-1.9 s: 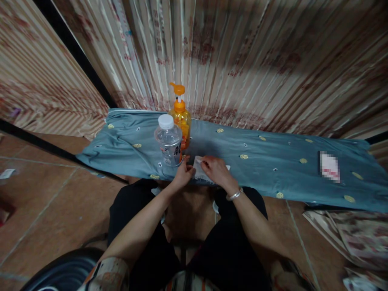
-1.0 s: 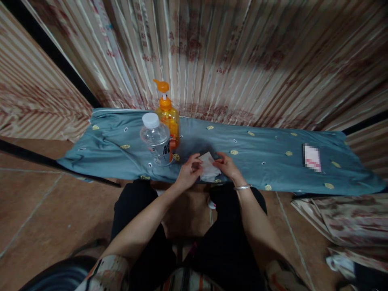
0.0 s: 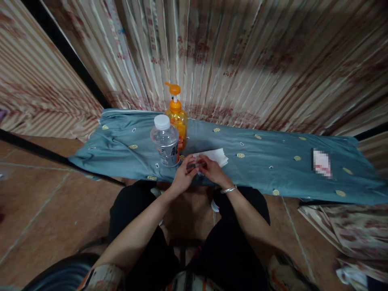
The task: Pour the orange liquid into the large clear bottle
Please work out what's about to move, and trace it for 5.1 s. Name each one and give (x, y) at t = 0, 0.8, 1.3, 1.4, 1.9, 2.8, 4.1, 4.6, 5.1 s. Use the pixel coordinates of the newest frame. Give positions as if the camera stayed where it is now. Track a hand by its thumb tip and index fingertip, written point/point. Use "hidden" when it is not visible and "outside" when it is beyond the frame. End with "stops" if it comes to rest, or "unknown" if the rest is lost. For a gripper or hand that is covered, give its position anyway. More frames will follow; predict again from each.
white paper tissue: (212, 158) (196, 161) stops
large clear plastic bottle: (166, 145) (167, 145) (167, 143) (166, 143) (172, 145) stops
left hand: (199, 168)/(195, 155) (180, 151)/(154, 128) (179, 153)/(164, 143) (178, 153)/(164, 143) (180, 154)/(166, 139) stops
right hand: (197, 164)/(195, 155) (152, 126)/(169, 122) (143, 122)/(162, 124) (145, 124)/(162, 124) (155, 127)/(169, 120) (164, 129)/(168, 124) (165, 130)/(161, 125) (165, 132)/(163, 129) (166, 128)/(165, 127)

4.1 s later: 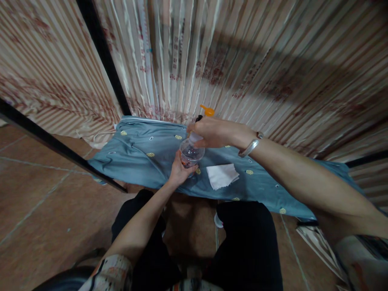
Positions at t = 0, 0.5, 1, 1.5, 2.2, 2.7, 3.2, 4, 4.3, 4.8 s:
white bottle cap: (195, 137) (194, 139) (194, 139) (194, 139) (193, 139) (224, 185) (264, 177) (264, 181) stops
orange pump dispenser with tube: (208, 112) (208, 112) (208, 112) (208, 112) (208, 112) (208, 112) (208, 112) (208, 112) (206, 117) (212, 119)
left hand: (198, 166)/(185, 150) (198, 166)/(185, 150) (198, 166)/(185, 150) (198, 167)/(185, 150) (198, 166)/(185, 150) (196, 166)/(184, 153) (194, 165)/(181, 154) (195, 166)/(183, 153) (196, 167)/(184, 150) (196, 168)/(178, 145)
right hand: (194, 144)/(189, 138) (194, 146)/(190, 142) (196, 142)/(192, 140) (194, 144)/(192, 141) (194, 143)/(192, 144) (215, 189)/(218, 187) (256, 169)/(261, 176) (214, 140)/(219, 132) (191, 135)/(200, 123) (197, 138)/(205, 130)

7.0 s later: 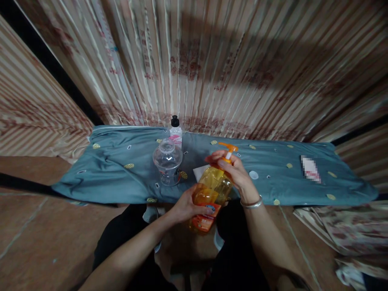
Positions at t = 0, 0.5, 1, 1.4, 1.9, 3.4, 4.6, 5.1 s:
right hand: (214, 161)/(212, 159) (220, 162)/(216, 164) (220, 162)/(214, 162) (220, 163)/(213, 164) (218, 162)/(214, 164) (220, 164)/(214, 162) (220, 161)/(214, 159) (222, 157)/(217, 156)

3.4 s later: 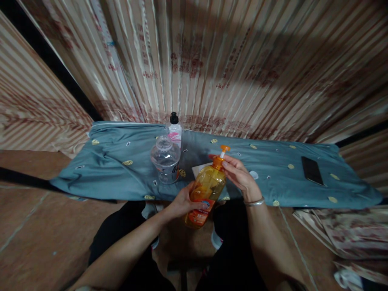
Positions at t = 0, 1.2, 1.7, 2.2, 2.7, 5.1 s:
orange soap bottle: (206, 194) (205, 192) (206, 191) (209, 192) (207, 191) (226, 178)
orange pump dispenser with tube: (222, 154) (223, 152) (228, 149) (283, 126) (334, 112) hidden
left hand: (210, 208)/(205, 188) (210, 207)/(204, 187) (210, 207)/(204, 187) (210, 209)/(205, 185) (210, 206)/(205, 183) (208, 211)/(200, 181)
right hand: (218, 162)/(213, 160) (218, 160)/(213, 157) (221, 156)/(216, 154) (259, 134)/(260, 135) (301, 117)/(302, 127) (212, 193)/(219, 182)

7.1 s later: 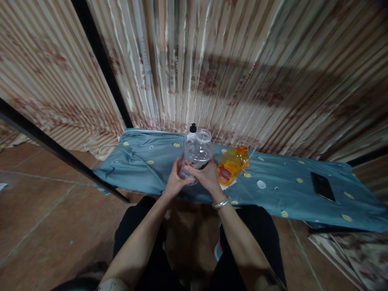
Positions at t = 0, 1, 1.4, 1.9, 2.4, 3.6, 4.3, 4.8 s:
large clear plastic bottle: (196, 156) (193, 164) stops
left hand: (196, 179)/(184, 158) (172, 168)/(182, 167) (173, 169)/(180, 167) (173, 169)/(179, 165) (171, 167)/(178, 163) (169, 165)/(174, 162) (168, 163)/(171, 164) (171, 161)/(170, 163)
right hand: (179, 165)/(189, 154) (245, 168)/(265, 152) (219, 169)/(231, 164) (219, 170)/(228, 162) (219, 170)/(228, 161) (218, 170)/(227, 160) (216, 171)/(226, 161) (216, 173)/(227, 159)

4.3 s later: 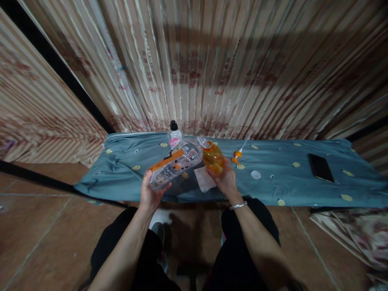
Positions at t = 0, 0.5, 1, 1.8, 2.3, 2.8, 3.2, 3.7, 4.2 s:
large clear plastic bottle: (176, 165) (177, 164) (178, 164) (178, 163) (177, 163) (175, 162) (173, 163) (169, 163) (166, 163)
left hand: (151, 168)/(157, 168) (152, 167)/(154, 168) (152, 167)/(154, 166) (156, 168)/(156, 166) (156, 169)/(156, 168) (155, 170)/(154, 168) (154, 170)/(152, 168) (150, 171)/(146, 166) (145, 169)/(142, 167)

